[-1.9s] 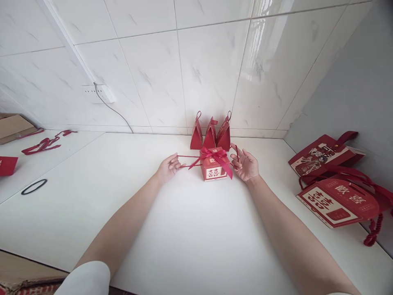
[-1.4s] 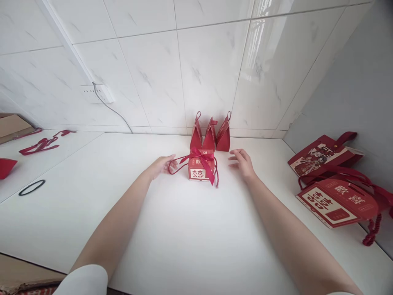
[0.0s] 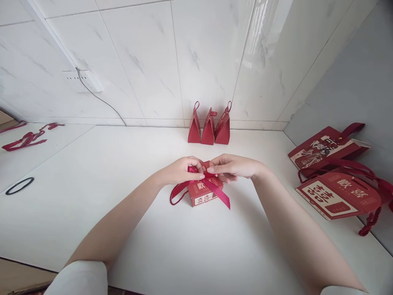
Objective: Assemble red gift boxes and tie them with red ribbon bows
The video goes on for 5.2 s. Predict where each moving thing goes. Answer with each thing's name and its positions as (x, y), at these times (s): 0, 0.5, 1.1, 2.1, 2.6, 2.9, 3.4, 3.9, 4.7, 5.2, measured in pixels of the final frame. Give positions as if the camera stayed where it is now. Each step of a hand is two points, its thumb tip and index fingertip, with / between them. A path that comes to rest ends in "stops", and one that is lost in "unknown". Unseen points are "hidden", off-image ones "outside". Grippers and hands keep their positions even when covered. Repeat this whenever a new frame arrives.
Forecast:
red double-happiness gift box with ribbon bow: (204, 187) (205, 187) (206, 186) (203, 188) (205, 187) (205, 190) (207, 194) (205, 191) (203, 183) (202, 173)
left hand: (204, 176)/(202, 177) (205, 177)/(203, 177) (183, 178)/(188, 166) (200, 173)/(192, 176) (205, 174)/(194, 181) (204, 179)/(191, 186) (202, 181)/(194, 188) (202, 180)/(198, 186) (201, 161)/(199, 163) (196, 152)/(195, 155)
right hand: (208, 171)/(219, 178) (203, 164)/(217, 170) (214, 160)/(217, 166) (210, 175)/(218, 181) (209, 172)/(217, 178) (206, 178)/(222, 184) (210, 180)/(216, 187) (210, 178)/(219, 187) (206, 159)/(211, 167) (211, 144)/(206, 148)

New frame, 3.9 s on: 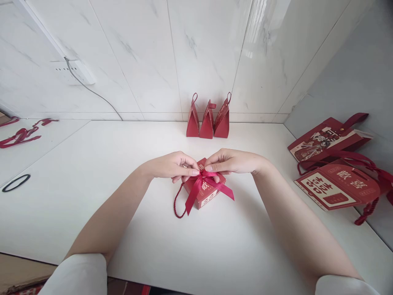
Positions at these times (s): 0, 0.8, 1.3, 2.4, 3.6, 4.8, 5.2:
red double-happiness gift box with ribbon bow: (203, 185) (201, 177) (200, 167) (196, 156) (202, 151) (198, 147) (199, 147)
left hand: (201, 174)/(196, 180) (199, 155)/(197, 157) (193, 146)/(192, 149) (190, 169)/(192, 157) (195, 172)/(187, 138) (189, 154)/(188, 141) (189, 153)/(189, 144)
right hand: (208, 171)/(217, 181) (204, 153)/(209, 161) (209, 137)/(204, 142) (208, 160)/(204, 157) (213, 165)/(206, 142) (212, 152)/(206, 142) (211, 154)/(204, 145)

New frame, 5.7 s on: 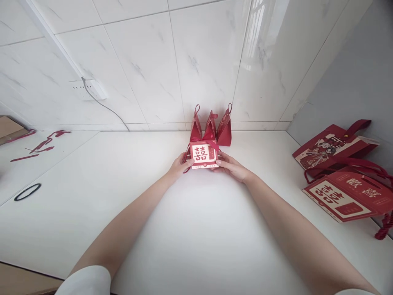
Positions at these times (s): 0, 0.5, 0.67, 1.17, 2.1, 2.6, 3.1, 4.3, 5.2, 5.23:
red double-happiness gift box with ribbon bow: (204, 154) (173, 144) (173, 144) (184, 144) (199, 156) (194, 153) (189, 149) (189, 155) (194, 171) (194, 172)
left hand: (194, 159)/(194, 153) (167, 151)/(184, 149) (168, 152)/(184, 149) (171, 150)/(185, 150) unknown
right hand: (216, 161)/(211, 151) (217, 160)/(212, 157) (217, 160)/(212, 157) (217, 160)/(212, 157) (214, 164)/(213, 160) (221, 162)/(217, 160) (201, 171)/(198, 171) (202, 175)/(206, 172) (213, 170)/(209, 159) (213, 170)/(208, 160)

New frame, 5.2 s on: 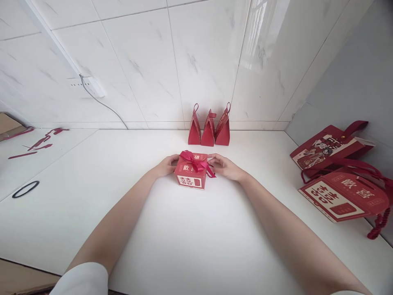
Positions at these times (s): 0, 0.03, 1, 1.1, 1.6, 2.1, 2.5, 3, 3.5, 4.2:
red double-happiness gift box with ribbon bow: (192, 170) (192, 171) (198, 155) (196, 155) (197, 157) (197, 157) (194, 158) (192, 160) (198, 162) (198, 164)
left hand: (183, 169)/(186, 160) (184, 169)/(186, 161) (162, 147)/(161, 149) (161, 147)/(159, 151) (166, 148)/(167, 147) unknown
right hand: (211, 169)/(206, 158) (211, 169)/(206, 160) (244, 143)/(235, 137) (244, 143)/(235, 137) (229, 146)/(225, 146) (207, 163)/(209, 143) (204, 165)/(208, 147) (212, 158)/(209, 152) (205, 169)/(216, 139) (205, 172)/(205, 148)

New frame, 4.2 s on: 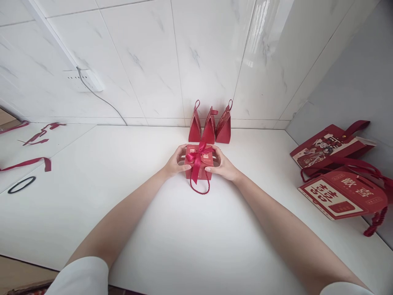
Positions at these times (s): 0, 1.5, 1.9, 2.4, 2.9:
left hand: (191, 167)/(192, 146) (183, 149)/(188, 141) (172, 149)/(175, 138) (183, 151)/(184, 143) (170, 146)/(176, 140)
right hand: (205, 169)/(206, 145) (215, 155)/(218, 135) (231, 145)/(218, 140) (207, 159)/(205, 143) (224, 152)/(212, 146)

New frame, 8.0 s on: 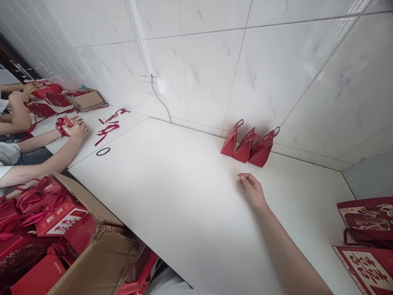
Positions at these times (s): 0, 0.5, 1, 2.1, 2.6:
red triangular gift box with loop: (262, 151) (262, 151) (273, 157) (259, 137) (244, 137)
right hand: (242, 176)/(239, 176) (274, 136)/(287, 133) (291, 153)/(289, 156) (286, 134)/(265, 129) unknown

